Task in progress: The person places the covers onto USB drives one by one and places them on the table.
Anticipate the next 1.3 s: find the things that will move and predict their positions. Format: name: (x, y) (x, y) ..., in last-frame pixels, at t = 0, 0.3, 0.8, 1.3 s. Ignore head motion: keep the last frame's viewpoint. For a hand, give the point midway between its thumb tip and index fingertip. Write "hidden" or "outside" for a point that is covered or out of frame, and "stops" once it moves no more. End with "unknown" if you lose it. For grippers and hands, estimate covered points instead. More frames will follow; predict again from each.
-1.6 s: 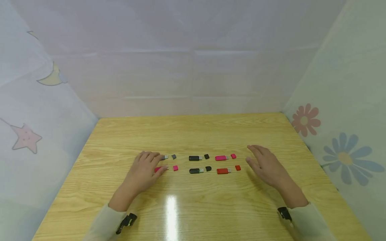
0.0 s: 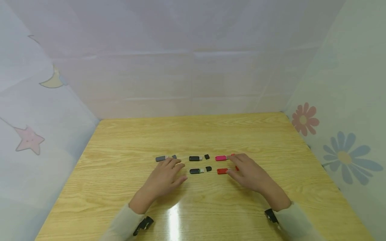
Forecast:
left hand: (189, 172) (192, 172) (194, 173) (197, 174)
right hand: (231, 165) (228, 166) (222, 168) (219, 170)

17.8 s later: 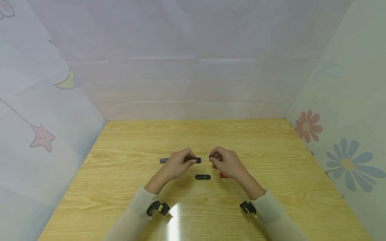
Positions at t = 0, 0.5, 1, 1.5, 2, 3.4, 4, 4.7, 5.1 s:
square black USB cap: (211, 158) (211, 161) (210, 162) (209, 164) (208, 165) (207, 165) (207, 164) (208, 164) (210, 162)
left hand: (200, 161) (202, 165) (203, 166) (203, 166) (204, 167) (205, 167) (207, 167) (207, 166) (207, 163)

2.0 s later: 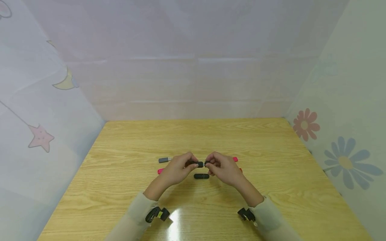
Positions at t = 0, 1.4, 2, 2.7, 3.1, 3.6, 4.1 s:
rectangular black USB drive: (198, 164) (199, 164) (199, 163) (200, 163) (201, 161) (201, 156) (201, 155)
square black USB cap: (207, 164) (205, 164) (206, 163) (206, 163) (208, 161) (208, 156) (208, 155)
left hand: (202, 166) (203, 166) (205, 166) (205, 165) (206, 162) (204, 158) (204, 157)
right hand: (209, 165) (208, 165) (209, 165) (209, 164) (210, 163) (210, 159) (209, 157)

